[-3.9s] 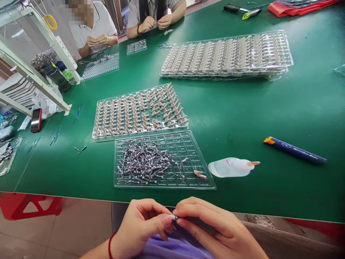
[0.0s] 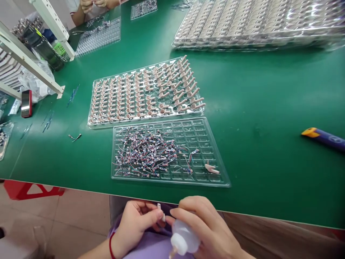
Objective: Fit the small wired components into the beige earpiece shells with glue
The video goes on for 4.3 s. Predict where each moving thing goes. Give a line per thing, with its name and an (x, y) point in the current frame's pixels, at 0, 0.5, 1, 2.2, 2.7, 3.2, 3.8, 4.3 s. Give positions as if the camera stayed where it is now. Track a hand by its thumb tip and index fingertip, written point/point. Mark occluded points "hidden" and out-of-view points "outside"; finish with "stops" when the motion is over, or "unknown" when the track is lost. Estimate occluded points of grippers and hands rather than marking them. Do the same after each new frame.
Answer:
translucent glue bottle with needle tip: (184, 237) (179, 234) (178, 233) (284, 170) stops
beige earpiece shell: (161, 212) (161, 210) (162, 210) (155, 190) (149, 97) (153, 98) hidden hidden
left hand: (165, 211)/(163, 218) (164, 210)/(164, 217) (164, 208)/(163, 214) (157, 195)/(157, 196) (149, 100)/(152, 98) (152, 100)/(152, 103) (151, 100)/(149, 104) (151, 108)/(153, 112)

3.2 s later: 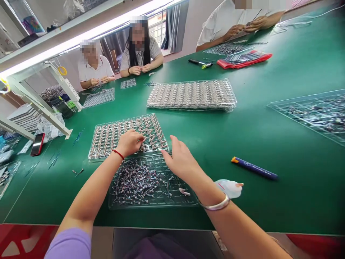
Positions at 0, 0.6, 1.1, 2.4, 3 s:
beige earpiece shell: hidden hidden hidden (136, 230) (151, 238)
small wired component: hidden hidden hidden (143, 222) (154, 238)
left hand: (142, 141)/(143, 143) (141, 142)/(140, 144) (142, 147)/(144, 150) (135, 237)/(133, 235) (155, 246)/(151, 238)
right hand: (161, 150)/(163, 142) (157, 164)/(157, 160) (166, 167)/(161, 169) (152, 223)/(149, 227) (156, 242)/(155, 244)

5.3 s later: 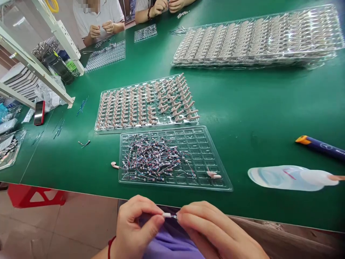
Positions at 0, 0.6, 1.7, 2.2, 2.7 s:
beige earpiece shell: (167, 215) (171, 220) (170, 229) (174, 225) (177, 227)
small wired component: (175, 217) (178, 220) (178, 223) (180, 222) (181, 228)
left hand: (163, 220)/(164, 217) (174, 227)/(172, 223) (175, 222)/(172, 226) (178, 224)/(172, 224) (181, 228)/(175, 229)
right hand: (190, 224)/(177, 223) (190, 222)/(184, 221) (187, 223)/(176, 216) (185, 223)/(179, 227) (186, 228)/(177, 228)

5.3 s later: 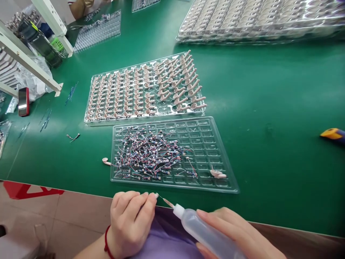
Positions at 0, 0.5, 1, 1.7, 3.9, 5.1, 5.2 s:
translucent glue bottle with needle tip: hidden hidden (214, 239) (169, 240) (289, 180) stops
beige earpiece shell: (156, 196) (156, 196) (155, 213) (155, 215) (159, 101) hidden hidden
beige earpiece shell: (106, 161) (106, 161) (106, 161) (106, 161) hidden (102, 168) (100, 169)
left hand: (149, 200)/(156, 197) (149, 200)/(155, 196) (150, 216)/(157, 211) (158, 213)/(159, 220) (156, 102)/(158, 107) (100, 168)/(104, 166) (98, 169)/(103, 168)

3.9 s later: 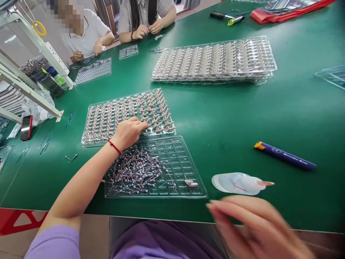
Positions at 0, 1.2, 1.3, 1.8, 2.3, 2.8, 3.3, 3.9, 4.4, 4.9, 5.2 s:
beige earpiece shell: hidden (99, 186) (98, 187) (99, 192) (144, 225) (150, 236) (138, 218) (142, 222) (142, 220) (146, 225) (148, 223)
small wired component: hidden (156, 200) (156, 201) (149, 213) (149, 224) (154, 234) (159, 225) (157, 217) (157, 221) (155, 225) (156, 225)
left hand: (143, 127)/(146, 131) (98, 186)/(102, 184) (96, 187)/(100, 186) (99, 191)/(97, 190) (145, 227)/(144, 221) (154, 240)/(152, 233) (139, 225)/(137, 218) (145, 233)/(138, 225) (144, 231)/(138, 223) (147, 230)/(142, 217) (148, 227)/(148, 220)

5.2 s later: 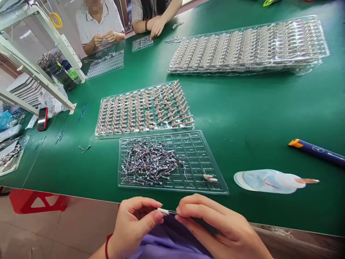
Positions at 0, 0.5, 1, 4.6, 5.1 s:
beige earpiece shell: (163, 211) (168, 217) (171, 220) (168, 225) (171, 218)
small wired component: (172, 212) (174, 216) (177, 218) hidden hidden
left hand: (163, 214)/(161, 209) (170, 216)/(167, 220) (172, 217)/(165, 223) (170, 224)/(167, 229) (172, 217)/(174, 226)
right hand: (185, 215)/(180, 222) (187, 218)/(181, 228) (180, 222)/(176, 215) unknown

